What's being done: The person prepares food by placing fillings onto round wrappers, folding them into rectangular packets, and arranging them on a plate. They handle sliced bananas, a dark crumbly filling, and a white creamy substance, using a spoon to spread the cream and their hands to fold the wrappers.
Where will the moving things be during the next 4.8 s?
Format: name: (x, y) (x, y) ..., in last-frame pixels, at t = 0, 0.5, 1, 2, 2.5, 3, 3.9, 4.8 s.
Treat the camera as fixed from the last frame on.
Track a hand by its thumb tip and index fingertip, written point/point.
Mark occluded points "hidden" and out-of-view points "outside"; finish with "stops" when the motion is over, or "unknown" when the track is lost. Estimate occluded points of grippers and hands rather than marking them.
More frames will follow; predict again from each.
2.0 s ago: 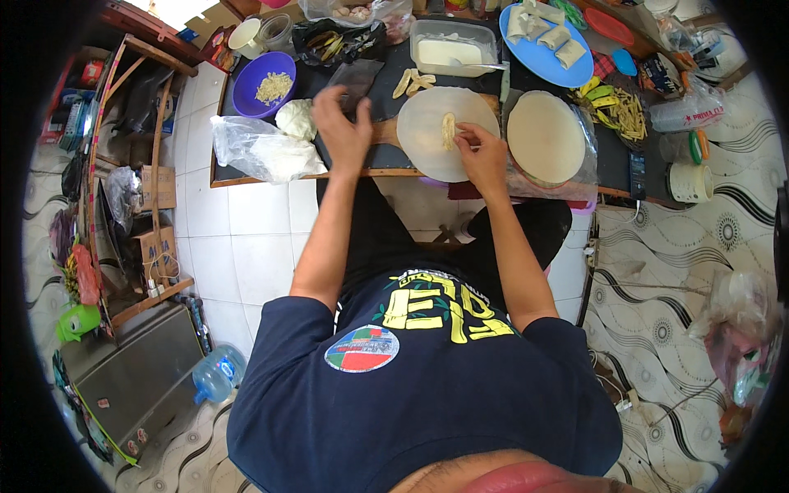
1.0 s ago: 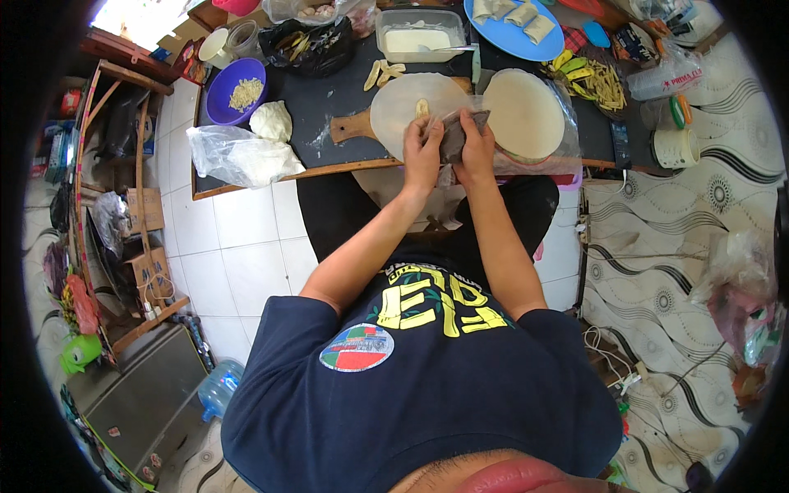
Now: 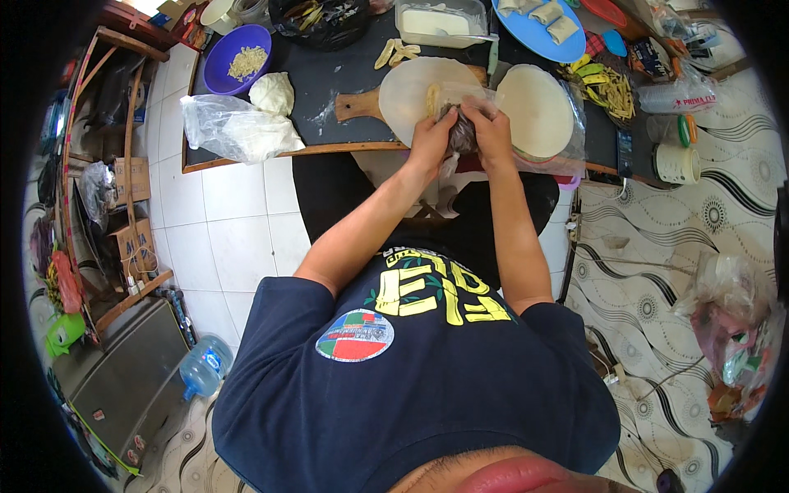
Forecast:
left hand: (452, 109)/(461, 113) (444, 109)/(456, 110) (443, 105)/(455, 110) (447, 102)/(462, 106) (446, 106)/(460, 109) (441, 105)/(458, 108) (442, 112)/(457, 112) (436, 112)/(453, 113)
right hand: (465, 103)/(461, 100) (458, 105)/(456, 101) (456, 103)/(459, 99) (456, 96)/(462, 93) (455, 98)/(462, 96) (451, 104)/(458, 96) (449, 114)/(454, 103) (451, 111)/(458, 99)

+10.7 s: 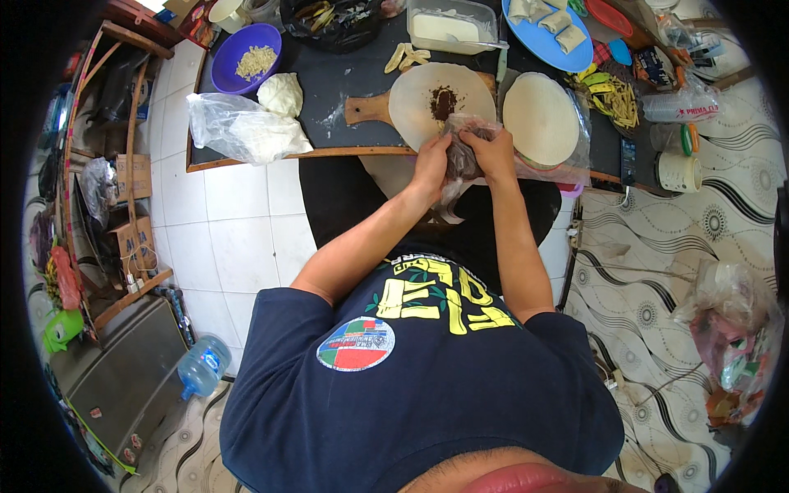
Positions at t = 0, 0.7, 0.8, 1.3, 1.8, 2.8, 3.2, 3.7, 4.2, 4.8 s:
clear plastic bag of chocolate sprinkles: (464, 154) (465, 154) (465, 154) (468, 137) (467, 128) stops
left hand: (448, 132)/(461, 136) (449, 135)/(457, 138) (448, 135)/(458, 137) (448, 118)/(460, 120) (450, 108)/(457, 111) (441, 103)/(455, 103) (443, 104)/(457, 103) (446, 102)/(459, 104) (446, 101)/(458, 100) (452, 100)/(460, 103)
right hand: (461, 134)/(464, 124) (462, 133)/(464, 123) (462, 133)/(465, 123) (466, 117)/(467, 110) (461, 105)/(466, 99) stops

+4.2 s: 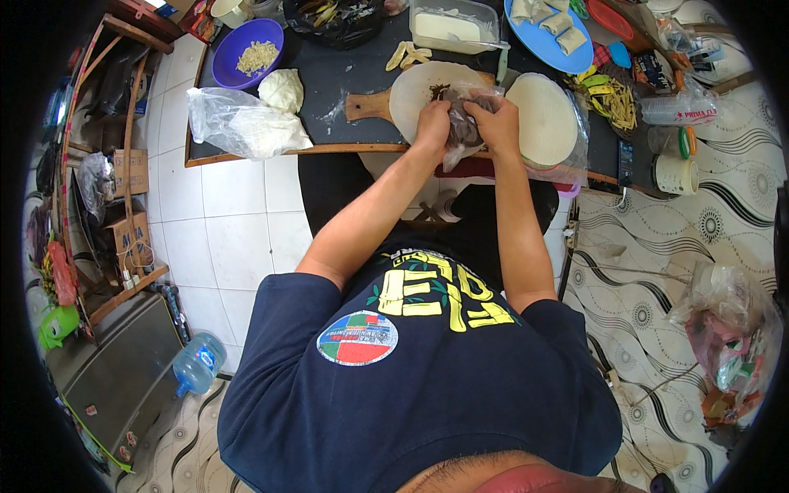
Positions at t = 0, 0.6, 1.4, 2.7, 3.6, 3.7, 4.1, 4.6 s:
clear plastic bag of chocolate sprinkles: (465, 122) (465, 125) (465, 126) (469, 125) (468, 146) (467, 147) (470, 148) (471, 141)
left hand: (446, 99)/(458, 99) (452, 99)/(460, 102) (448, 99)/(461, 101) (449, 100)/(457, 102) (451, 124)/(461, 124) (450, 126)/(461, 126) (453, 127)/(463, 127) (455, 120)/(464, 119)
right hand: (466, 104)/(471, 95) (466, 106)/(472, 98) (463, 103)/(469, 95) (466, 97)/(468, 93) (466, 125)/(468, 115) (466, 128)/(468, 117) (467, 124)/(468, 122) (467, 118)/(469, 115)

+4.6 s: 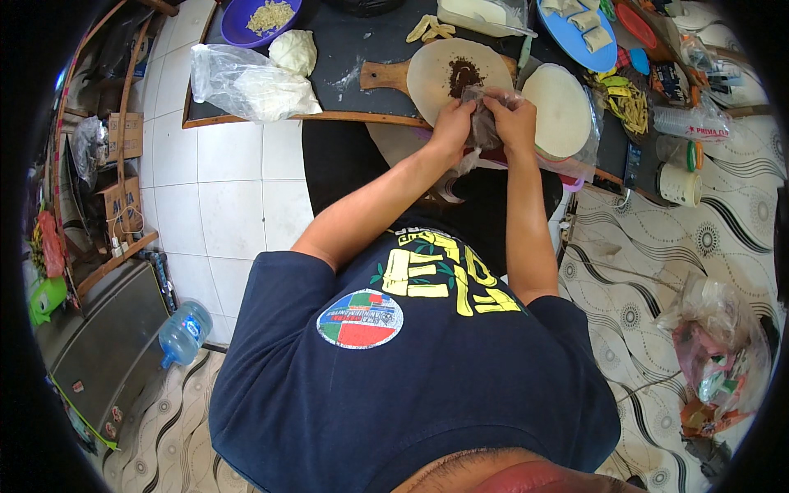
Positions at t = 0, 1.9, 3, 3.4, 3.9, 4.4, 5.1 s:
clear plastic bag of chocolate sprinkles: (485, 123) (473, 114) (364, 30) (369, 23) (357, 27) stops
left hand: (472, 100)/(480, 101) (475, 107)/(473, 103) (351, 19)/(353, 19) (361, 39)/(358, 17) (435, 124)/(441, 113) (431, 127)/(444, 109) (432, 128)/(446, 108)
right hand: (483, 100)/(486, 97) (492, 93)/(485, 92) (490, 118)/(504, 107) (472, 142)/(487, 115) (473, 128)/(475, 122) (480, 78)/(473, 60) (478, 79)/(465, 62)

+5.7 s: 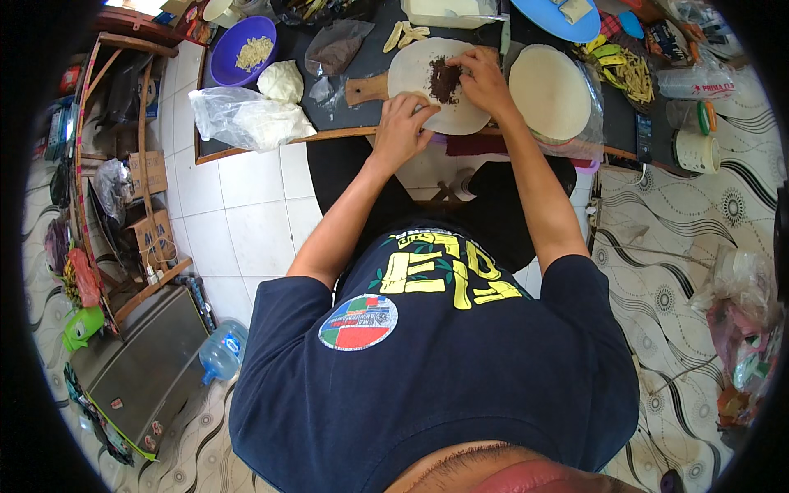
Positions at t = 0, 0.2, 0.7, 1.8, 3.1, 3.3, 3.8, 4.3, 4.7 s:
left hand: (427, 131)/(437, 111) (427, 131)/(436, 111) (426, 131)/(440, 114) (426, 133)/(434, 113) (438, 103)/(436, 92) (439, 92)/(435, 79) (440, 123)/(446, 109) (441, 128)/(446, 103) (445, 128)/(448, 102)
right hand: (466, 76)/(449, 62) (465, 77)/(449, 63) (467, 76)/(453, 61) (461, 85)/(458, 72) (455, 86)/(451, 80) (455, 94)/(457, 84) (453, 86)/(461, 84) (463, 67)/(470, 54) (456, 46)/(456, 42)

